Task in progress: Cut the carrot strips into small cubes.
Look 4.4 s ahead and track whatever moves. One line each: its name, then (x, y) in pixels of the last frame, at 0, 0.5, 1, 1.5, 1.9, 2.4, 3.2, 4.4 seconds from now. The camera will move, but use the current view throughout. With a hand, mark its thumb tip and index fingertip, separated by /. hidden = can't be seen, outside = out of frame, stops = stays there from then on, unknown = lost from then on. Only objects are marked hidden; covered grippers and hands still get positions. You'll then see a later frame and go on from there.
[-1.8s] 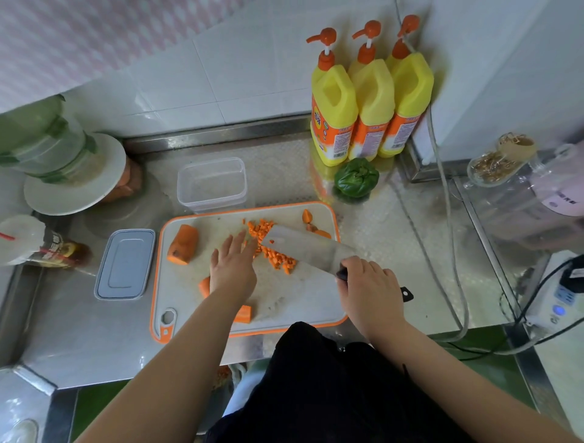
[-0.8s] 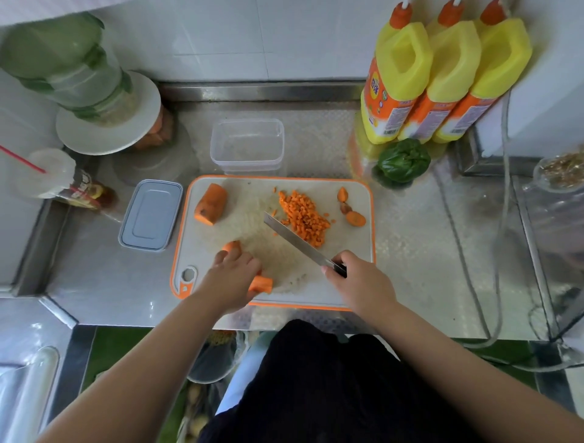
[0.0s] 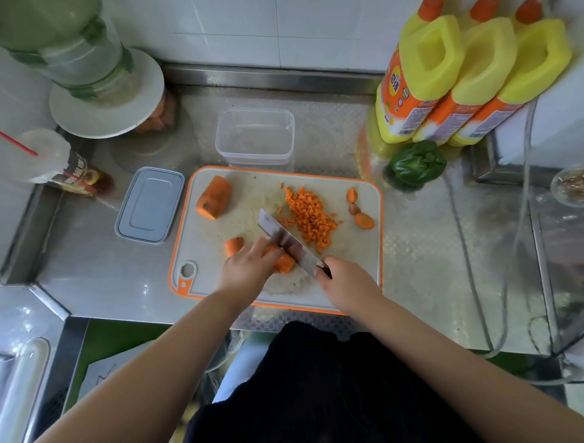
steel cleaver with black handle: (294, 245) (287, 248) (285, 252) (285, 254) (286, 255) (286, 256) (285, 260) (292, 256)
left hand: (271, 279)/(278, 259) (273, 272)/(278, 262) (281, 263)/(279, 267) (280, 264)/(280, 264) (273, 271)/(278, 269) (276, 269)/(280, 268) (273, 272)/(277, 265) (269, 270)/(270, 262)
right hand: (317, 266)/(330, 280) (313, 265)/(325, 272) (320, 274)/(318, 275) (324, 277)/(319, 276) (312, 273)/(321, 280) (318, 278)/(319, 281) (319, 286)/(317, 287) (312, 277)/(321, 289)

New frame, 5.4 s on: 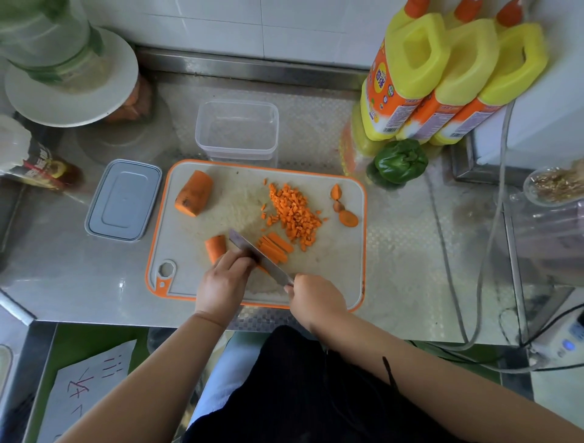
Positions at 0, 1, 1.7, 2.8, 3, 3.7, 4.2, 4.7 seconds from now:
steel cleaver with black handle: (265, 261) (286, 282) (322, 227) (288, 250) (280, 255) (287, 251) (274, 256) (272, 251)
carrot piece cut into strips: (269, 251) (277, 253) (276, 254) (256, 259) (256, 261) (258, 256) (262, 257) (262, 261)
left hand: (250, 263)/(251, 262) (273, 246)/(261, 260) (250, 270)/(277, 238) (256, 275)/(243, 243) (254, 277)/(244, 243) (267, 272)/(245, 251) (267, 264)/(256, 261) (268, 262)/(258, 261)
right hand: (289, 283)/(295, 291) (313, 297)/(306, 276) (343, 258)/(347, 249) (314, 270)/(318, 270) (310, 273)/(314, 275) (312, 271)/(314, 271) (306, 275)/(308, 277) (301, 273)/(303, 277)

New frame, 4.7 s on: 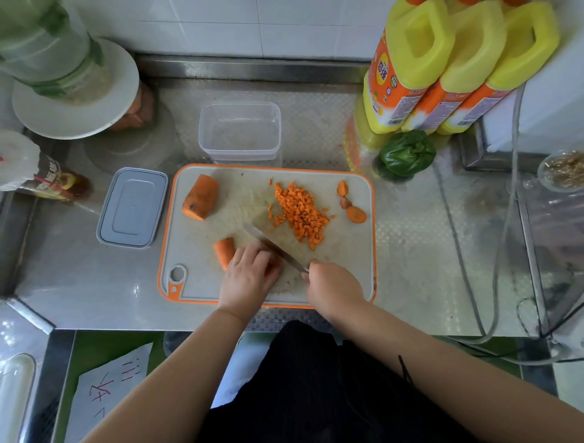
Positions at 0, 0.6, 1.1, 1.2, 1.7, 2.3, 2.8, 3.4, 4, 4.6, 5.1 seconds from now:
steel cleaver with black handle: (280, 251) (278, 258) (277, 248) (277, 254) (273, 252) (274, 259) (273, 247) (269, 256) (272, 261) (273, 246) (271, 268)
carrot piece cut into strips: (271, 262) (271, 262) (266, 260) (266, 261) (269, 263) (269, 263) (267, 262) (265, 271) (268, 269) (270, 273) (270, 275)
left hand: (277, 263)/(267, 262) (274, 266)/(266, 266) (272, 267)/(267, 267) (273, 270)/(266, 267) (273, 267)/(265, 264) (270, 270)/(264, 268) (270, 267)/(264, 268) (265, 279)/(255, 261) (270, 275)/(262, 271) stops
right hand: (311, 273)/(313, 276) (319, 282)/(316, 280) (300, 269)/(307, 275) (305, 275)/(309, 279) (309, 282)/(304, 281) (310, 286)/(308, 286) (294, 269)/(301, 279) (299, 281)/(302, 284) (299, 285)/(304, 286) (290, 275)/(298, 284) (310, 297)/(307, 297)

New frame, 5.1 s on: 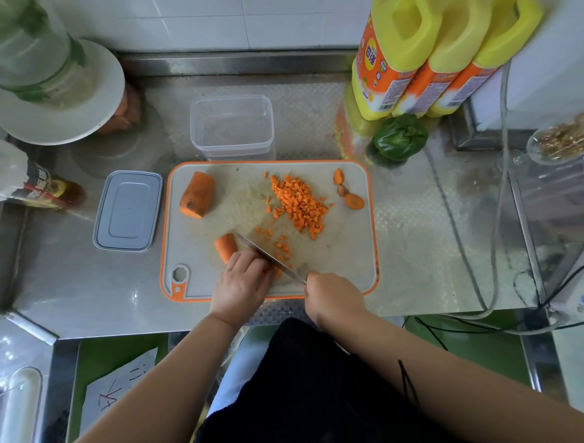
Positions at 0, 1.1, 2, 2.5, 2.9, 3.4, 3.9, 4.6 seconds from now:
steel cleaver with black handle: (275, 260) (286, 252) (275, 257) (277, 262) (275, 263) (285, 248) (271, 265) (276, 271)
carrot piece cut into strips: (274, 268) (282, 279) (281, 270) (280, 270) (277, 268) (270, 268) stops
left hand: (272, 264)/(264, 264) (270, 266)/(265, 266) (266, 268)/(264, 268) (264, 270)/(261, 271) (263, 267)/(263, 267) (263, 268)/(263, 268) (251, 265)/(251, 264) (247, 267)/(250, 266)
right hand: (315, 286)/(312, 286) (307, 273)/(314, 282) (302, 279)/(307, 284) (309, 284)/(314, 291) (313, 290)/(312, 294) (302, 269)/(312, 279) (308, 290)/(308, 293) (311, 299)/(312, 299)

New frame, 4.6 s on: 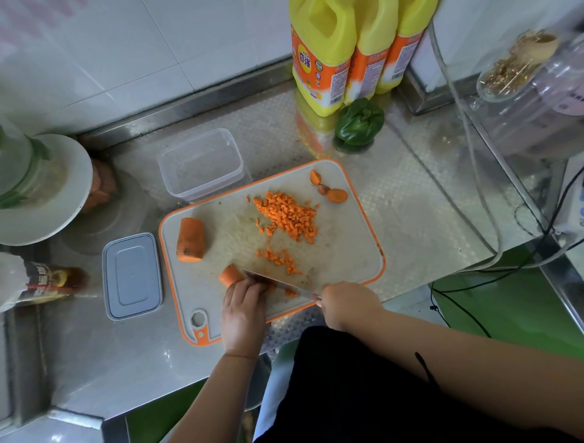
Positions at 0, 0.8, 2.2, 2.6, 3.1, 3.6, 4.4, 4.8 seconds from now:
steel cleaver with black handle: (287, 285) (279, 278) (281, 270) (291, 243) (306, 241) (295, 292) (290, 256) (289, 232)
carrot piece cut into strips: (272, 285) (272, 292) (273, 289) (284, 280) (284, 280) (283, 267) hidden hidden
short carrot chunk: (232, 276) (232, 276) (232, 276) (232, 276) (228, 274) (209, 277) (250, 283) (263, 284)
left hand: (258, 290)/(261, 288) (263, 292)/(264, 290) (277, 289)/(275, 287) (276, 271)/(277, 251) (236, 274)/(221, 260) (211, 271)/(200, 276) (252, 290)/(237, 271) (259, 289)/(255, 263)
right hand: (328, 300)/(329, 300) (307, 292)/(319, 299) (299, 289)/(315, 300) (305, 270)/(325, 282) (330, 256)/(349, 263) (323, 279)/(347, 275) (313, 257)/(336, 258) (311, 232)/(331, 231)

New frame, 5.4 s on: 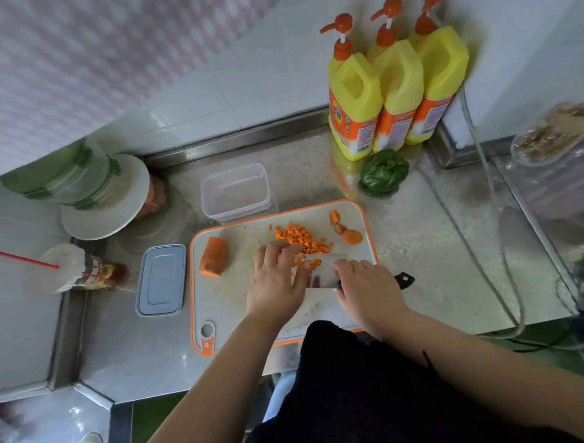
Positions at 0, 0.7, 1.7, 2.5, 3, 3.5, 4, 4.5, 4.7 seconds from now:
steel cleaver with black handle: (327, 273) (344, 267) (306, 279) (271, 299) (269, 285) (268, 296) (273, 284) (269, 295) (272, 286)
short carrot chunk: hidden hidden (268, 308) (274, 298) stops
left hand: (306, 260)/(301, 249) (321, 281)/(298, 234) (271, 319)/(262, 298) (277, 305)/(276, 305) (276, 304)/(278, 304) stops
right hand: (345, 292)/(347, 277) (380, 290)/(380, 279) (329, 292)/(335, 291) (306, 316)/(306, 313) (300, 309)/(300, 306) (301, 316)/(304, 315) (293, 303)/(302, 309) (303, 318)/(302, 316) (292, 307)/(300, 310)

